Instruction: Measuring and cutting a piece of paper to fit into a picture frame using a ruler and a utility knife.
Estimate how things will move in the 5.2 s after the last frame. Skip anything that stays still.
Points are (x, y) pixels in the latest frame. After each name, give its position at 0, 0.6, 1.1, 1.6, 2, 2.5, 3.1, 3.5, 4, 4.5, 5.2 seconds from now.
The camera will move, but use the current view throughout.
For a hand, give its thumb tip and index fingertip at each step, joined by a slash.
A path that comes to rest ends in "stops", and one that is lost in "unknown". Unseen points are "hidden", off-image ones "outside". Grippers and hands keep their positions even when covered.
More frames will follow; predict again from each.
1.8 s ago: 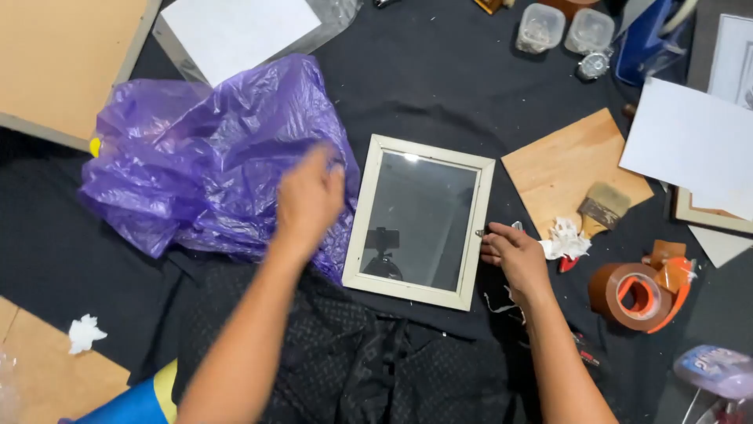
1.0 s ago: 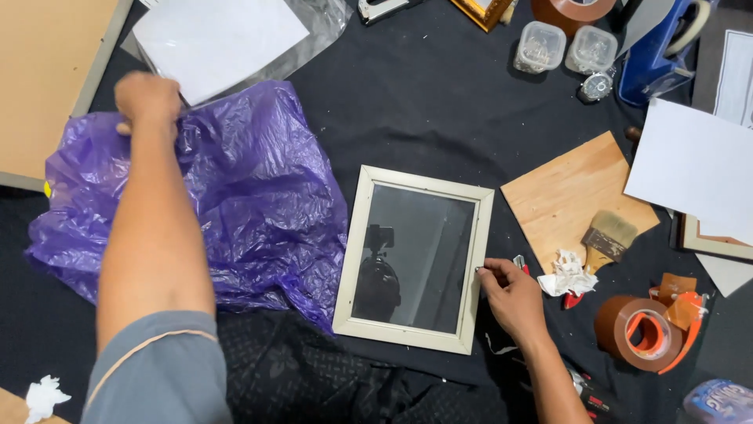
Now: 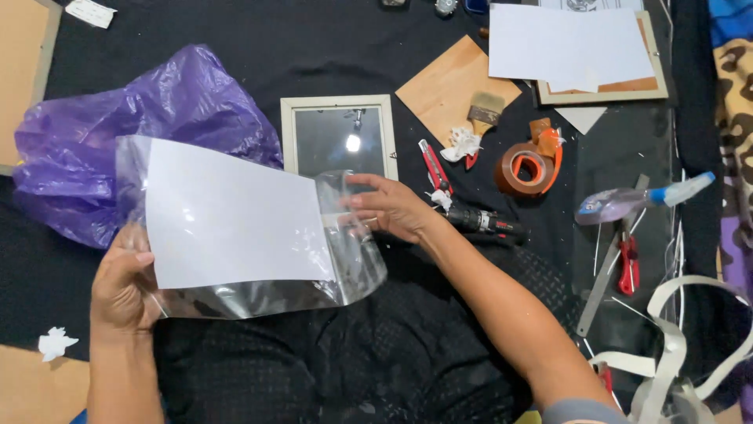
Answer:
clear plastic sleeve: (247, 230) (225, 285) (226, 297) (235, 284) (234, 274) (248, 277) (29, 197) (85, 172) stops
blue photo print with white back: (235, 218) (229, 282) (213, 296) (215, 291) (207, 281) (232, 282) (399, 104) (480, 102) (363, 151) (344, 159) (341, 134)
left hand: (146, 259)/(148, 238) (121, 328)/(133, 318) (127, 328)/(132, 304) (145, 322)/(140, 298) (141, 322)/(137, 295) (148, 318)/(154, 288) outside (189, 304)/(141, 275) (299, 158)/(315, 156) (315, 172)/(310, 157) (320, 169)/(320, 158)
right hand: (358, 203)/(347, 181) (321, 264)/(316, 258) (327, 262)/(330, 241) (339, 227)/(344, 224) (341, 234)/(324, 225) (319, 246)/(318, 243) (455, 131)/(452, 132) (512, 126)/(507, 132) (404, 196)/(401, 184) (390, 176)/(401, 154) (394, 137)/(402, 153)

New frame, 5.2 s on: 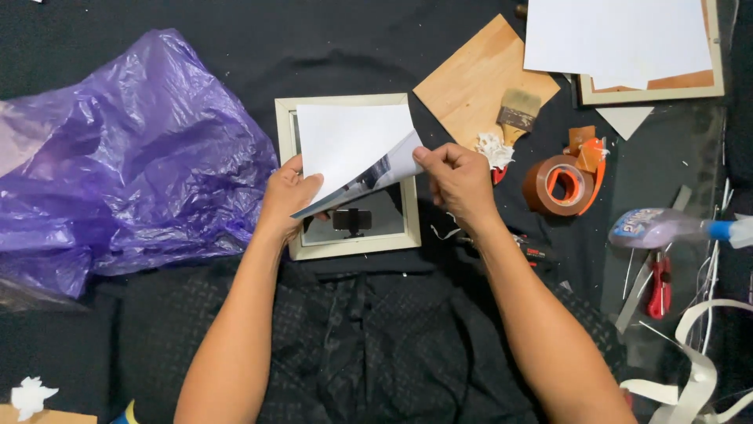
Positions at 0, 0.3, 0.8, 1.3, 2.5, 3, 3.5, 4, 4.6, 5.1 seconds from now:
blue photo print with white back: (355, 153) (355, 152) (351, 151) (350, 140) (356, 181) (364, 190) (360, 186) stops
left hand: (322, 178)/(321, 158) (320, 175)/(316, 158) (300, 163)/(295, 146) (308, 163)/(309, 152) (305, 175)/(304, 160) (311, 179)/(301, 165) (309, 186)/(301, 168) (311, 189)/(301, 169) (314, 190)/(302, 170) (304, 184)/(295, 172)
right hand: (421, 150)/(429, 169) (423, 150)/(430, 172) (443, 155)/(434, 137) (423, 180)/(422, 152) (415, 191)/(415, 184) (416, 200)/(422, 188) (414, 202)/(418, 181) (411, 206)/(417, 183) (409, 208)/(417, 185) (408, 203)/(414, 175)

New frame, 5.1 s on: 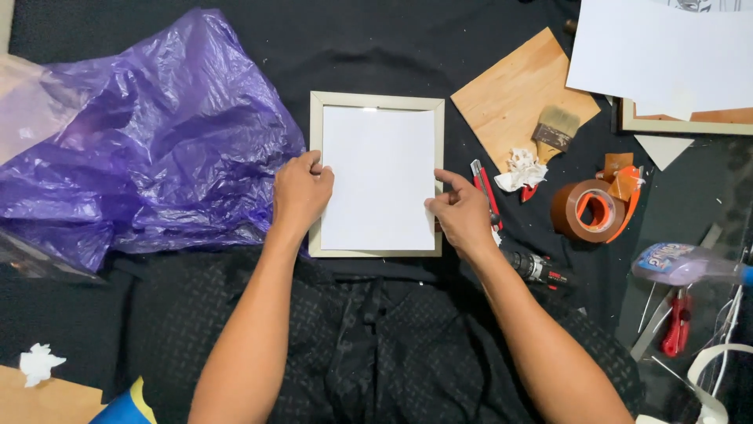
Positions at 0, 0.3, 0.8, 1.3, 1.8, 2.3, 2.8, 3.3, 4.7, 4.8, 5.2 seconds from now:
blue photo print with white back: (378, 179) (382, 178) (384, 176) (385, 176) (386, 174) (386, 160) (387, 180) (391, 181) (392, 178) (390, 182) (387, 209)
left hand: (326, 173)/(318, 159) (321, 175)/(298, 148) (331, 193)/(292, 150) (321, 169)/(305, 181) (330, 179)/(324, 171) (337, 185)/(340, 177) (338, 187)/(324, 172) (360, 185)/(359, 185) (332, 175)/(336, 166) (326, 177)/(331, 166) (331, 187)/(322, 160)
right hand: (429, 206)/(438, 177) (437, 205)/(446, 177) (436, 203)/(447, 178) (437, 196)/(442, 180) (448, 201)/(441, 185) (442, 185)/(444, 197) (473, 162)/(453, 198) (415, 207)/(425, 163) (450, 194)/(450, 181) (450, 200)/(451, 188) (455, 232)/(465, 196)

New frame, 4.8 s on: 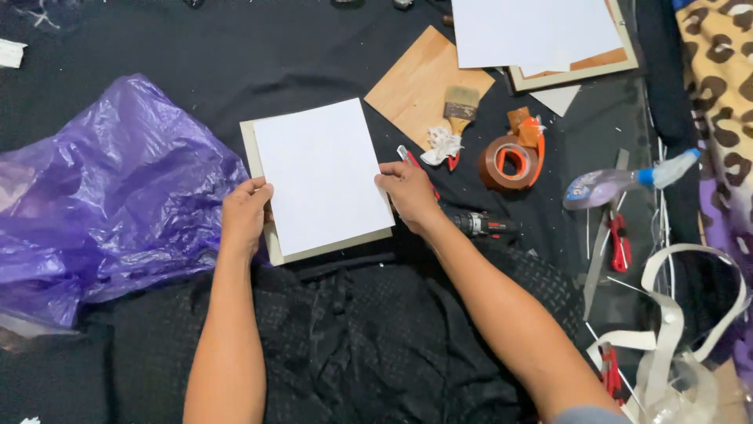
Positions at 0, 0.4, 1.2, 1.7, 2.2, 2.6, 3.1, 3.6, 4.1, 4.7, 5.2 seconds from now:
blue photo print with white back: (324, 177) (328, 200) (332, 167) (332, 165) (303, 154) (292, 88) (357, 229) (402, 316) (391, 375) (477, 396) outside
white paper sheet: (533, 31) (533, 31) (533, 38) (541, 36) (395, 115) (373, 177) (392, 184) (414, 200) (432, 238) (480, 309) (494, 263)
left hand: (266, 188)/(269, 180) (274, 197)/(261, 178) (282, 174)/(281, 154) (288, 166)/(279, 147) (288, 167)/(300, 145) (273, 164)/(274, 141) (245, 185)/(322, 199) (272, 280)/(313, 211) (301, 282)/(351, 281) (420, 393)/(425, 391) (464, 307)/(465, 276)
right hand: (379, 176)/(379, 168) (387, 198)/(388, 166) (489, 74)/(483, 74) (504, 52)/(507, 56) (444, 151)/(442, 136) (433, 231)/(424, 227) (457, 199)/(461, 196) (482, 209)/(476, 212) (498, 254)/(476, 253) (604, 406)/(570, 400) (590, 406)/(594, 387)

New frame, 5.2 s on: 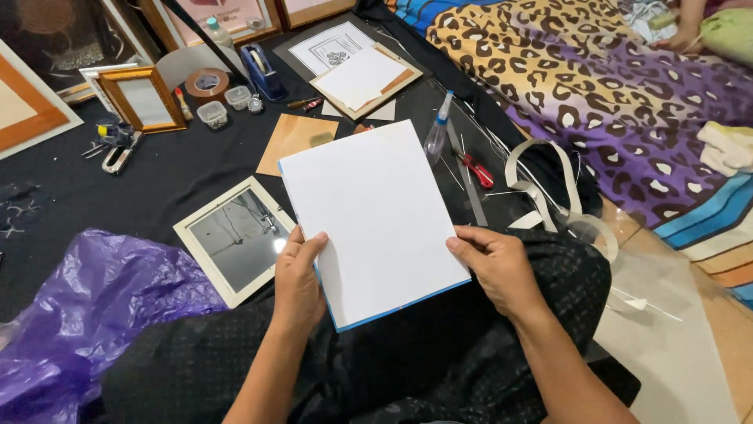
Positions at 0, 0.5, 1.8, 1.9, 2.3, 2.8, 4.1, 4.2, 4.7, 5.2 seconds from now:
blue photo print with white back: (400, 306) (399, 259) (387, 281) (392, 281) (443, 248) (429, 224) (432, 182) (432, 179) (433, 178) (443, 186)
white paper sheet: (374, 221) (371, 211) (378, 235) (382, 234) (425, 201) (421, 185) (397, 178) (395, 177) (396, 174) (407, 186)
steel ruler: (464, 171) (464, 171) (464, 171) (464, 171) (464, 171) (464, 171) (451, 186) (461, 184) (457, 164) (462, 149)
left hand: (320, 232)/(319, 220) (326, 218)/(325, 213) (337, 254)/(342, 249) (341, 250)/(346, 246) (382, 213)/(376, 213) (385, 190)/(378, 191) (363, 193)/(358, 194) (362, 192)/(356, 194) (361, 190)/(357, 189) (372, 197)/(368, 198)
right hand: (448, 241)/(450, 231) (450, 190)/(448, 192) (388, 166)/(397, 161) (417, 162)/(411, 188) (456, 187)/(451, 186) (452, 188)/(449, 187) (460, 222)/(478, 204) (470, 215)/(484, 204) (446, 199)/(474, 196) (466, 195)/(468, 200)

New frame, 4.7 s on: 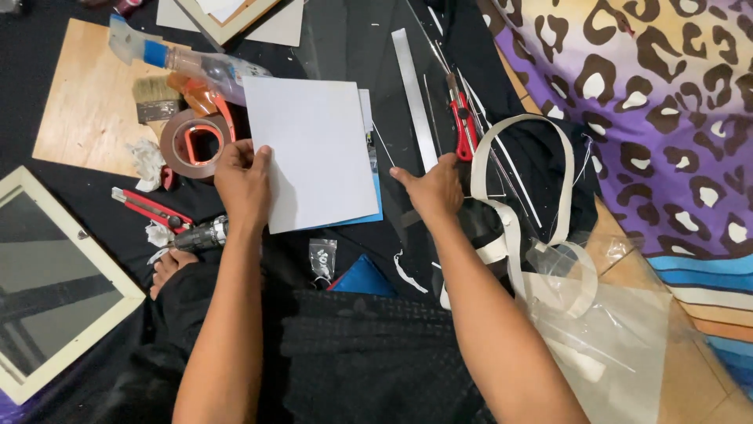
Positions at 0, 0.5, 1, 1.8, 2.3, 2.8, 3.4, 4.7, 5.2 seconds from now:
blue photo print with white back: (372, 177) (391, 175) (388, 178) (378, 211) stops
white paper sheet: (313, 153) (335, 160) (331, 166) (340, 143) stops
steel ruler: (421, 124) (434, 100) (482, 77) (396, 164) (396, 164) (396, 164) (404, 146) (415, 142) (414, 139)
red utility knife with rounded grip: (461, 122) (461, 122) (461, 122) (478, 127) (469, 116) (462, 242) (432, 248) (438, 237) (436, 236)
left hand: (264, 151)/(259, 148) (288, 154)/(282, 153) (285, 161)/(279, 160) (298, 165)/(262, 141) (374, 256)/(368, 218) (383, 233)/(368, 198) (397, 185)/(394, 142) (400, 174)/(398, 123) (399, 175)/(397, 124)
right hand: (399, 169)/(441, 163) (430, 161)/(432, 166) (455, 154)/(451, 133) (451, 141)/(456, 123) (467, 124)/(477, 105) (443, 222)/(452, 205) (399, 269)/(412, 222) (401, 258)/(405, 223) (401, 259)/(404, 223)

